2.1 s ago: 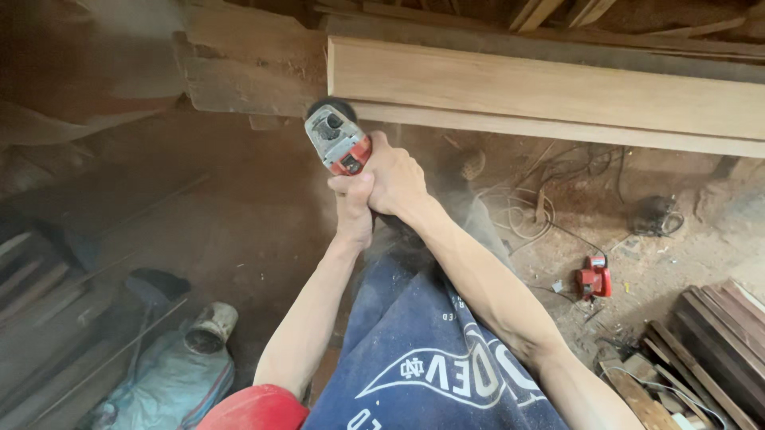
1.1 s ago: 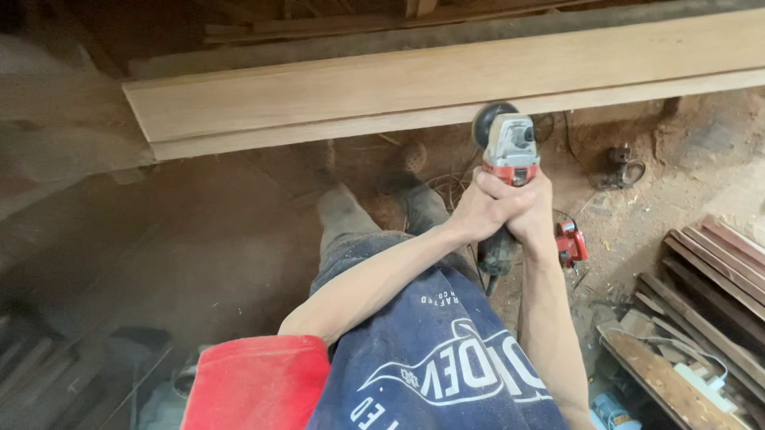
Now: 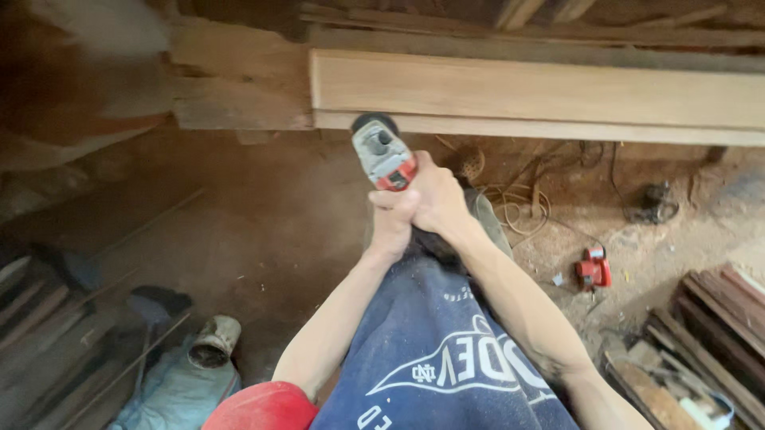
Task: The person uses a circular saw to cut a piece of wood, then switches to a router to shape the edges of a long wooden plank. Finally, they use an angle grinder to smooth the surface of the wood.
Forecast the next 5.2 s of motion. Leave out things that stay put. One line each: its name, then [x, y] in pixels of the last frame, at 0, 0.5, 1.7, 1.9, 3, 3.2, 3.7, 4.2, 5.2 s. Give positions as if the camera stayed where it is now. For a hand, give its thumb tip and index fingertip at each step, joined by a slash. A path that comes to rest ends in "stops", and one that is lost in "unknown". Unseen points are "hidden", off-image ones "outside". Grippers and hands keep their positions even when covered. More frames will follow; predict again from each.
red and grey angle grinder: [393, 171] [600, 202] [471, 206] [533, 207] [615, 224] [511, 211] [453, 203] [663, 226] [560, 211]
left hand: [415, 193]/[413, 172] [629, 234]/[615, 204] [496, 229]/[485, 201] [559, 234]/[549, 209] [643, 256]/[634, 233] [539, 234]/[533, 216] [481, 225]/[466, 195] [697, 260]/[681, 227] [587, 232]/[573, 210]
right hand: [374, 198]/[414, 165] [572, 217]/[592, 198] [464, 236]/[490, 197] [518, 232]/[543, 209] [587, 240]/[607, 217] [498, 237]/[527, 206] [447, 236]/[476, 197] [633, 241]/[649, 219] [557, 243]/[576, 207]

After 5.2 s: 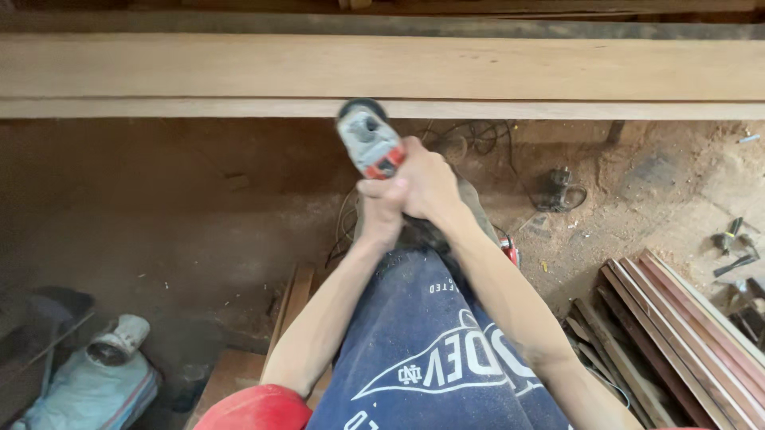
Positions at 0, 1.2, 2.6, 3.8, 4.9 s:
red and grey angle grinder: [380, 158] [579, 188] [619, 196] [562, 185] [479, 184]
left hand: [403, 182]/[405, 162] [608, 219]/[600, 193] [650, 228]/[636, 198] [588, 213]/[579, 193] [500, 213]/[501, 186]
right hand: [364, 190]/[404, 156] [548, 202]/[565, 183] [593, 214]/[611, 196] [544, 207]/[570, 188] [455, 205]/[488, 187]

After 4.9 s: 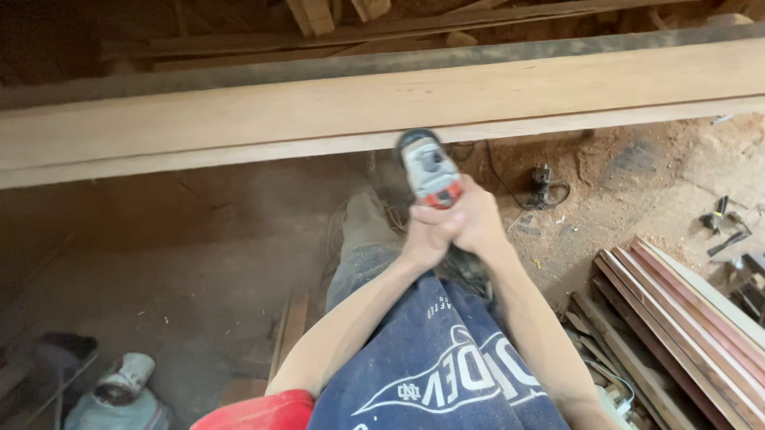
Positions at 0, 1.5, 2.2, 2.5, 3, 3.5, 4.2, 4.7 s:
red and grey angle grinder: [438, 189] [156, 196] [410, 168] [349, 166] [84, 164] [139, 157] [389, 197] [338, 174]
left hand: [460, 215]/[460, 186] [183, 220]/[198, 185] [427, 196]/[433, 182] [362, 190]/[370, 171] [111, 188]/[136, 167] [166, 183]/[184, 166] [190, 171]/[184, 96] [249, 72]/[273, 23]
right hand: [417, 214]/[449, 189] [135, 234]/[197, 191] [386, 181]/[402, 172] [324, 182]/[345, 167] [50, 201]/[121, 159] [98, 189]/[164, 153] [404, 197]/[387, 185] [334, 167]/[341, 158]

